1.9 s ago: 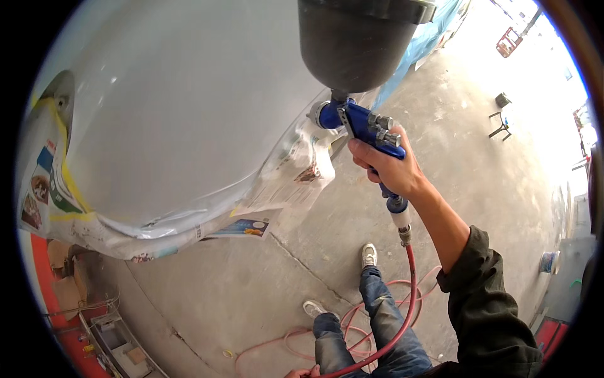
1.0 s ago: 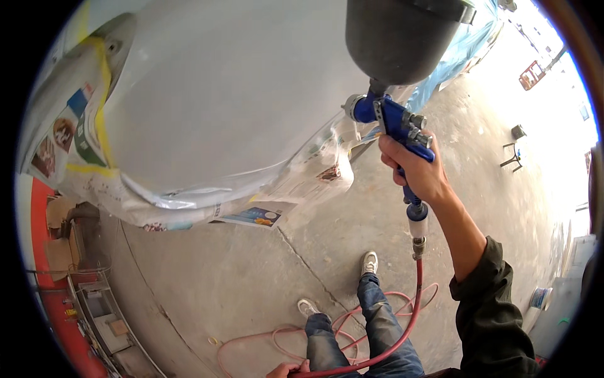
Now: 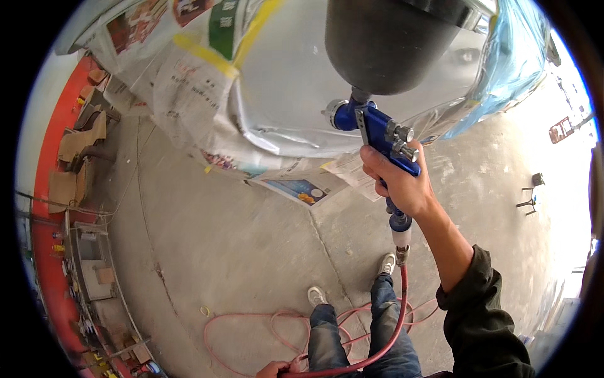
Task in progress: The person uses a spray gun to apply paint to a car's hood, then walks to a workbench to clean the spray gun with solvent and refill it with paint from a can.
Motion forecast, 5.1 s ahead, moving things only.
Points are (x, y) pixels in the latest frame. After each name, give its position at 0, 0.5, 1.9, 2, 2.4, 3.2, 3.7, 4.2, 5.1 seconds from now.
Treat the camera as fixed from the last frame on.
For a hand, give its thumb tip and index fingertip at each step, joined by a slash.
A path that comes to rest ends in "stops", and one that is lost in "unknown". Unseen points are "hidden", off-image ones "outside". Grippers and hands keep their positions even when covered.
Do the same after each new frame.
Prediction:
blue spray gun with gray cup: (370, 113) (468, 102) (411, 86) (402, 85) (351, 81) (503, 76) (515, 72) (466, 55) (488, 45)
red air hose: (385, 350) (427, 333) (402, 348) (399, 350) (397, 357) (483, 311) (478, 318) (448, 354) (470, 344)
round gray paint cup lid: (444, 8) (507, 34) outside outside outside (511, 8) (525, 13) outside outside
left hand: (296, 359)/(288, 364) (338, 343)/(330, 348) (293, 357)/(286, 363) (291, 358)/(284, 364) (291, 359)/(284, 364) (400, 325)/(388, 334) (385, 334)/(373, 343) (330, 351)/(317, 364) (352, 335)/(336, 350)
right hand: (360, 152)/(368, 154) (464, 125)/(461, 127) (401, 121)/(408, 138) (392, 122)/(400, 140) (345, 122)/(354, 137) (502, 93)/(503, 104) (512, 89)/(513, 97) (470, 82)/(473, 99) (493, 71)/(499, 85)

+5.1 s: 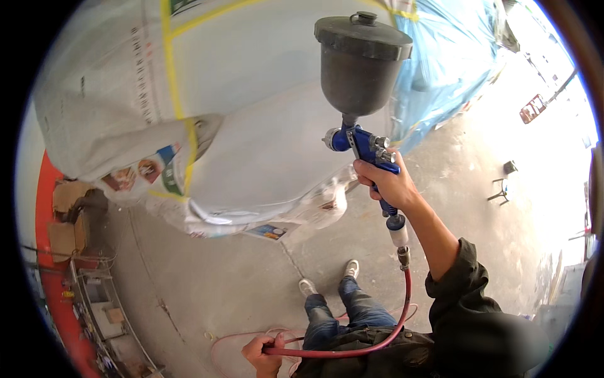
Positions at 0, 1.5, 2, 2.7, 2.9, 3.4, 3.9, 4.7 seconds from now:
blue spray gun with gray cup: (357, 134) (313, 132) (370, 101) (442, 81) (439, 75) (349, 61) (311, 39) (441, 22)
red air hose: (374, 349) (372, 352) (379, 340) (418, 313) (416, 317) (377, 349) (362, 354) (397, 338)
round gray paint cup lid: (363, 34) (311, 4) outside (458, 4) outside outside hidden hidden
left hand: (281, 335)/(272, 343) (279, 336)/(272, 344) (291, 328)/(282, 335) (315, 301)/(308, 313) (304, 299)/(299, 312) (268, 304)/(260, 314) (260, 300)/(251, 311) (283, 292)/(273, 301)
right hand: (356, 163)/(365, 171) (315, 169)/(325, 176) (366, 132)/(378, 143) (438, 107)/(439, 113) (434, 104)/(438, 112) (352, 103)/(363, 110) (316, 81)/(327, 88) (440, 45)/(443, 51)

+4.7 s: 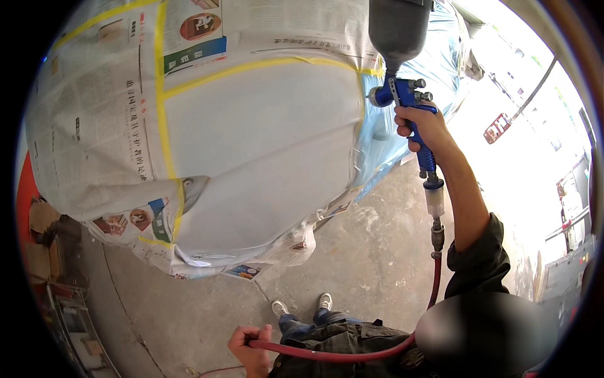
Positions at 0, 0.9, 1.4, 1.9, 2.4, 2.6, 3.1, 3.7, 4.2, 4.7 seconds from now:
blue spray gun with gray cup: (400, 89) (274, 73) (347, 63) (401, 75) (410, 168) (420, 250) (386, 354) outside (131, 370) (84, 326)
red air hose: (372, 356) (348, 362) (362, 355) (373, 348) (332, 375) outside outside outside outside outside
round gray paint cup lid: hidden hidden hidden (425, 0) (480, 62) (496, 181) (466, 319) outside (116, 339) (71, 301)
left hand: (267, 327)/(259, 335) (247, 329)/(240, 338) (257, 323)/(247, 332) (263, 323)/(255, 331) (267, 341)/(255, 347) (284, 353)/(269, 354) (243, 361)/(241, 359) (170, 366)/(176, 368) unknown
right hand: (397, 111)/(400, 116) (277, 105)/(288, 113) (347, 85)/(355, 97) (398, 93)/(400, 100) (405, 208)/(378, 183) (406, 286)/(388, 264) outside/(365, 358) outside outside (90, 347)/(93, 343)

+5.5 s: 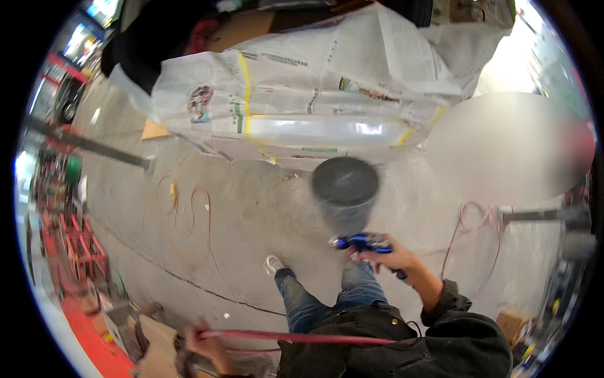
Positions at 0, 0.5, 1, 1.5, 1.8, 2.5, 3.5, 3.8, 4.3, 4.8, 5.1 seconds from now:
blue spray gun with gray cup: (357, 236) (370, 212) (301, 181) (326, 178) (358, 182) (398, 172) (304, 151) (328, 146) (372, 157) (405, 150) (409, 161)
red air hose: (311, 338) (267, 302) (252, 296) (268, 294) (285, 299) (300, 293) (298, 298) (301, 299) (316, 303) (320, 309) (307, 296)
round gray paint cup lid: (345, 180) (441, 217) (360, 160) (384, 150) (414, 147) (444, 126) (387, 87) (365, 76) (405, 80) (440, 87) (449, 110)
left hand: (202, 321)/(202, 331) (215, 263)/(210, 267) (200, 264)/(195, 271) (210, 267)/(204, 275) (219, 269)/(214, 277) (227, 264)/(222, 273) (205, 256)/(203, 267) (209, 256)/(210, 266) (225, 257)/(217, 267) (231, 261)/(223, 269) (222, 258)/(217, 268)
right hand: (364, 256)/(355, 245) (354, 214)/(355, 211) (286, 187)/(292, 183) (311, 182)/(320, 176) (343, 184)/(344, 190) (382, 179)/(383, 185) (290, 152)/(294, 163) (317, 154)/(321, 163) (361, 158)/(363, 165) (393, 162)/(393, 167) (396, 170)/(400, 168)

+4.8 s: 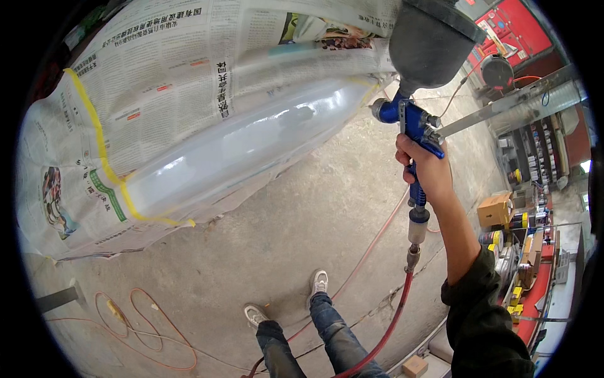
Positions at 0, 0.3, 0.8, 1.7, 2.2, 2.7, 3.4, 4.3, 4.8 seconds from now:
blue spray gun with gray cup: (412, 112) (422, 126) (383, 263) (533, 273) (581, 250) (572, 216) (509, 90) (469, 7) (482, 36)
red air hose: (379, 346) (352, 344) outside (448, 336) (538, 216) (526, 156) (488, 61) (450, 26) (435, 10)
round gray paint cup lid: (451, 13) (471, 43) (448, 218) (559, 273) hidden (573, 164) (511, 83) (486, 5) (496, 33)
left hand: (243, 377)/outside outside outside (485, 317)/(487, 300) (545, 264)/(542, 258) (534, 205)/(529, 205) (505, 104)/(502, 96) (439, 25)/(438, 29) (437, 12)/(434, 13)
right hand: (399, 137)/(401, 144) (409, 145)/(406, 140) (378, 283)/(364, 267) (534, 274)/(528, 274) (581, 255)/(575, 263) (572, 213)/(568, 220) (509, 94)/(505, 92) (470, 9)/(466, 10) (481, 37)/(481, 40)

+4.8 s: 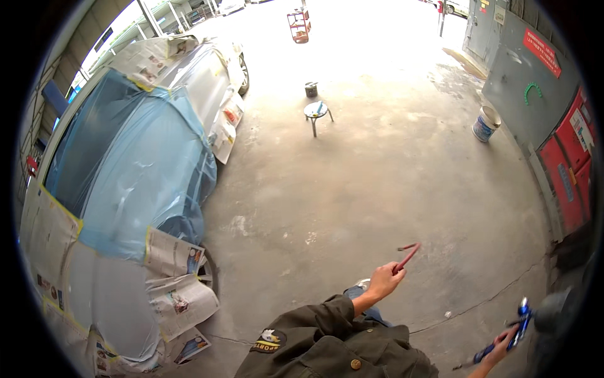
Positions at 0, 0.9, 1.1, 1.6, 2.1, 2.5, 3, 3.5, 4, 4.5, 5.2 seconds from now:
blue spray gun with gray cup: (524, 319) (555, 302) (554, 309) (551, 325) hidden hidden hidden hidden hidden hidden hidden
red air hose: (412, 253) (395, 292) outside stops
left hand: (404, 268)/(399, 269) (449, 268)/(445, 266) (533, 245)/(531, 240) unknown
right hand: (516, 325)/(505, 336) (546, 304)/(543, 306) (551, 310)/(550, 310) (551, 324)/(552, 322) unknown

